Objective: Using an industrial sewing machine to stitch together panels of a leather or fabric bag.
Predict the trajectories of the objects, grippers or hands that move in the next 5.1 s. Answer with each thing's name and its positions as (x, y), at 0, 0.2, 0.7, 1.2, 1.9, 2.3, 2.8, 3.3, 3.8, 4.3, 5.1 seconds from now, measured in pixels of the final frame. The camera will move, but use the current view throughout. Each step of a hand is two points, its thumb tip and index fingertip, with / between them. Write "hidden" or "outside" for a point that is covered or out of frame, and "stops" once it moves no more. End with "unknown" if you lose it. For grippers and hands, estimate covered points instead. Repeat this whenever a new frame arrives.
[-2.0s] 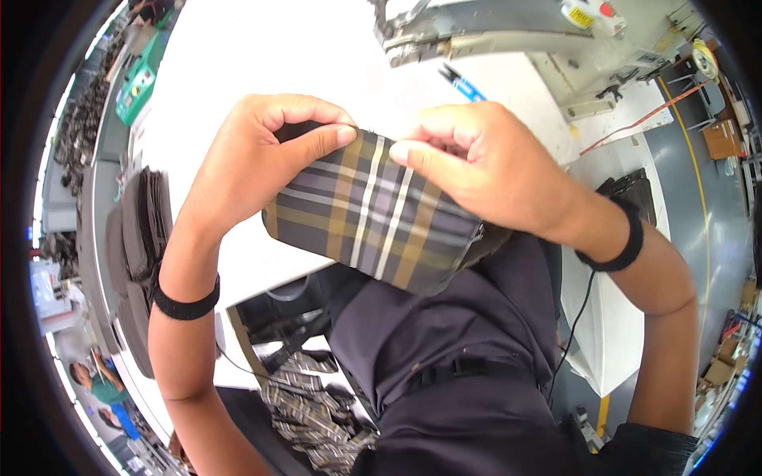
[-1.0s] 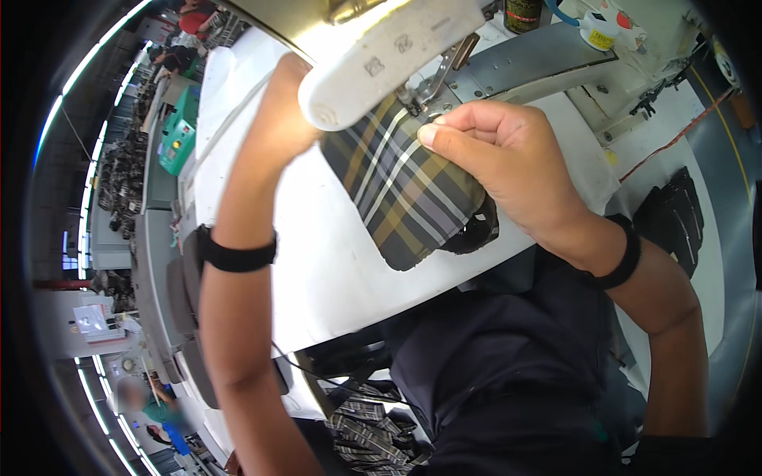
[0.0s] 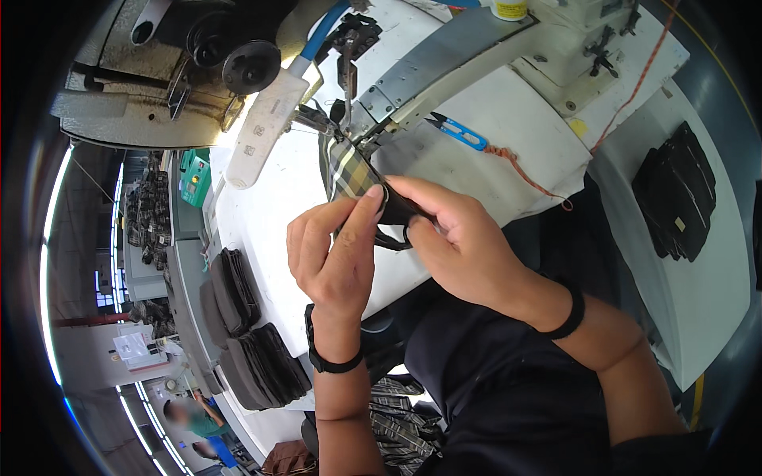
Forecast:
plaid fabric zipper pouch: (371, 184) (358, 178) (367, 184) (363, 190) (351, 195) (358, 202) (324, 163) (346, 182) (359, 198) (353, 193) (347, 182)
left hand: (370, 210)/(369, 191) (380, 211)/(375, 192) (356, 176)/(348, 158) (320, 150)/(312, 145) (322, 166)/(337, 147) (340, 167)/(343, 149) (354, 168)/(348, 157) (365, 202)/(361, 180) (349, 192)/(344, 170) (353, 198)/(352, 176) (374, 208)/(366, 188)
right hand: (413, 221)/(387, 182) (420, 226)/(387, 184) (392, 189)/(362, 154) (427, 223)/(406, 202) (358, 168)/(361, 170) (360, 164)/(360, 161) (371, 161)/(363, 159) (399, 203)/(383, 174) (383, 212)/(374, 182) (387, 215)/(376, 183) (396, 204)/(376, 182)

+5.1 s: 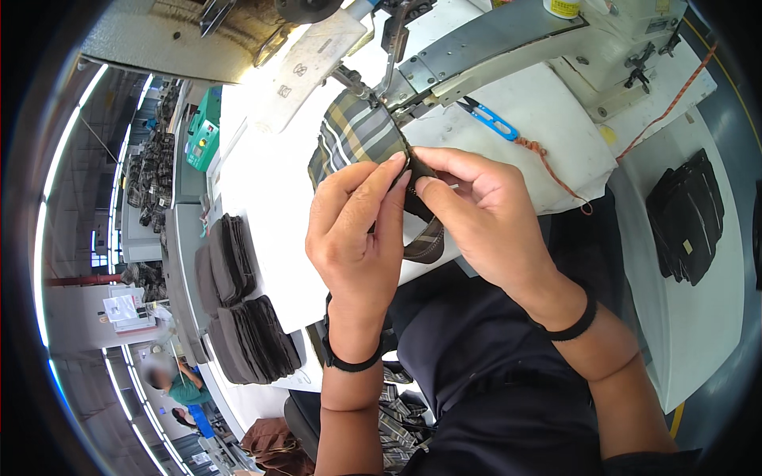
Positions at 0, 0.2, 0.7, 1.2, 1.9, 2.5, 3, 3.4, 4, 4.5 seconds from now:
plaid fabric zipper pouch: (375, 152) (374, 153) (386, 177) (381, 187) stops
left hand: (399, 183)/(395, 160) (397, 186)/(397, 165) (361, 164)/(377, 150) (351, 162)/(373, 149) (345, 158)/(366, 148) (340, 161)/(364, 154) (349, 163)/(366, 146) (367, 159)/(369, 145) (354, 160)/(371, 148) (351, 158)/(376, 147)
right hand: (425, 181)/(405, 156) (418, 188)/(405, 156) (420, 179)/(396, 153) (417, 185)/(394, 155) (400, 189)/(385, 162) (395, 193)/(383, 160) (403, 192)/(393, 157) (406, 184)/(391, 154) (404, 187)/(395, 157) (400, 191)/(390, 154)

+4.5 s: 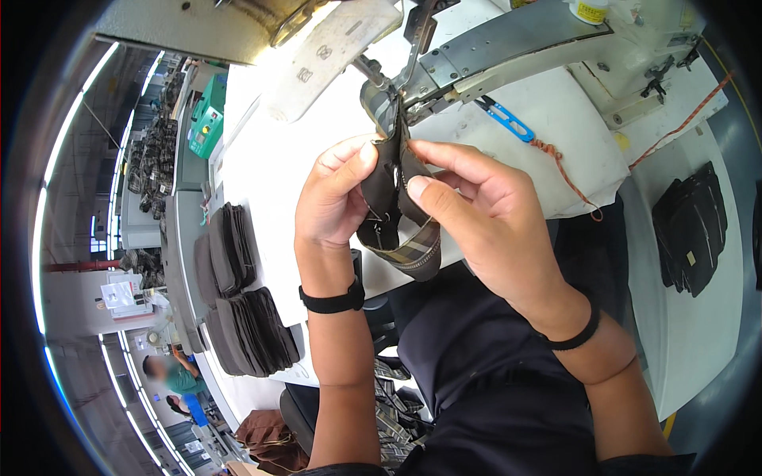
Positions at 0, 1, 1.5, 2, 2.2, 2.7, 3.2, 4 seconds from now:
plaid fabric zipper pouch: (391, 181) (384, 144) (376, 117) (410, 143) (401, 134) (391, 167) (377, 170) (409, 182)
left hand: (363, 150)/(389, 139) (414, 181)/(412, 161) (406, 154)/(406, 128) (397, 128)/(392, 113) (395, 144)/(391, 125) (359, 126)/(358, 111) (371, 131)/(393, 110) (395, 135)/(400, 113)
right hand: (416, 187)/(406, 147) (441, 174)/(422, 149) (434, 144)/(417, 114) (425, 134)/(414, 118) (422, 149)/(413, 128) (427, 174)/(428, 148) (404, 138)/(405, 148) (406, 134)/(411, 144)

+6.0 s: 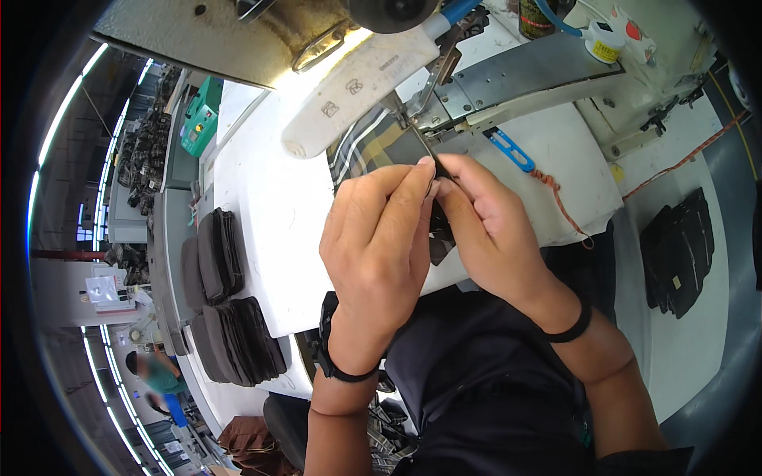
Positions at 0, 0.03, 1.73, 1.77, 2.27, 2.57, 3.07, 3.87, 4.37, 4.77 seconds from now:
plaid fabric zipper pouch: (387, 152) (388, 149) (393, 176) (395, 175) (377, 185) (378, 185) (377, 188) (388, 177) (395, 190) (376, 193)
left hand: (425, 192)/(424, 165) (423, 187)/(423, 160) (385, 147)/(394, 133) (385, 145)/(393, 132) (366, 152)/(368, 134) (358, 151)/(395, 131) (372, 147)/(393, 133) (375, 155)/(382, 136) (382, 156)/(387, 140) (366, 140)/(370, 129)
right hand: (440, 188)/(421, 170) (438, 183)/(420, 168) (412, 155)/(412, 163) (413, 154)/(413, 163) (408, 143)/(438, 173) (408, 166)/(416, 173) (410, 158)/(413, 152) (412, 172)/(433, 150) (428, 184)/(439, 190) (416, 171)/(433, 189)

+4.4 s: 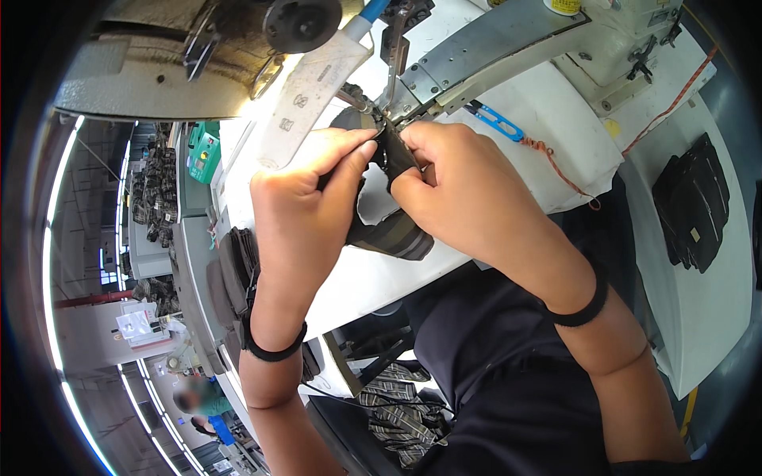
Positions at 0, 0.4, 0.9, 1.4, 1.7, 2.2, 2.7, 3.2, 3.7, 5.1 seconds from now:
plaid fabric zipper pouch: (383, 178) (366, 185) (364, 185) (382, 173) (381, 155) (379, 139) (392, 150) (378, 158) (379, 148) (374, 143)
left hand: (364, 149)/(366, 133) (347, 137)/(351, 126) (345, 139)/(350, 127) (373, 166)/(370, 136) (381, 163)/(379, 141) (391, 159)/(384, 136) (394, 150)/(389, 128) (399, 187)/(403, 165) (392, 181)/(395, 170) (379, 165)/(384, 140)
right hand: (415, 168)/(426, 172) (399, 157)/(420, 171) (396, 159)/(422, 178) (400, 169)/(422, 184) (402, 175)/(402, 175) (406, 166)/(390, 167) (411, 161)/(389, 150) (424, 184)/(410, 153) (434, 182)/(421, 160) (411, 157)/(403, 134)

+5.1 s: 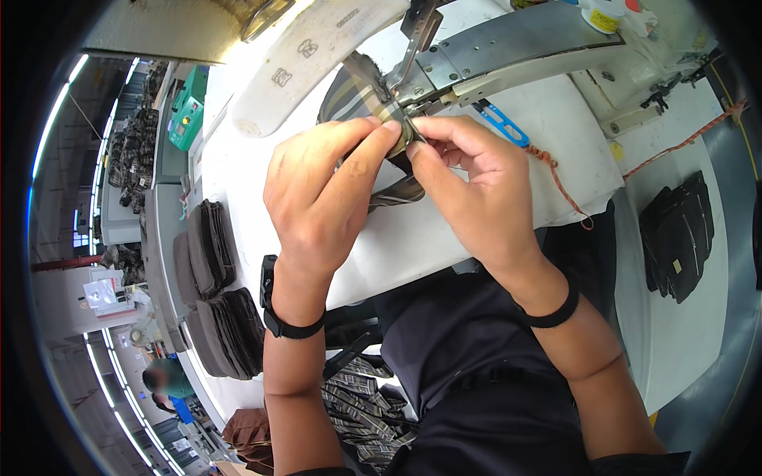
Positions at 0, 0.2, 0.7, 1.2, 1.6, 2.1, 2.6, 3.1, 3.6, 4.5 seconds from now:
plaid fabric zipper pouch: (375, 129) (385, 148) (380, 152) (379, 165) (392, 191) (408, 205) (376, 207) (380, 213) (386, 206) (369, 192)
left hand: (376, 154)/(388, 128) (374, 141)/(384, 117) (345, 149)/(374, 123) (353, 145)/(380, 111) (378, 142)/(385, 119) (389, 135)/(382, 117) (330, 139)/(330, 125) (359, 169)/(310, 128) (338, 168)/(335, 148) (324, 228)/(341, 200)
right hand: (414, 150)/(409, 124) (407, 143)/(412, 126) (400, 156)/(403, 133) (401, 142)/(404, 129) (402, 149)/(403, 140) (408, 155)/(393, 143) (404, 142)/(387, 147) (404, 134)/(422, 174) (424, 170)/(431, 197) (421, 151)/(419, 171)

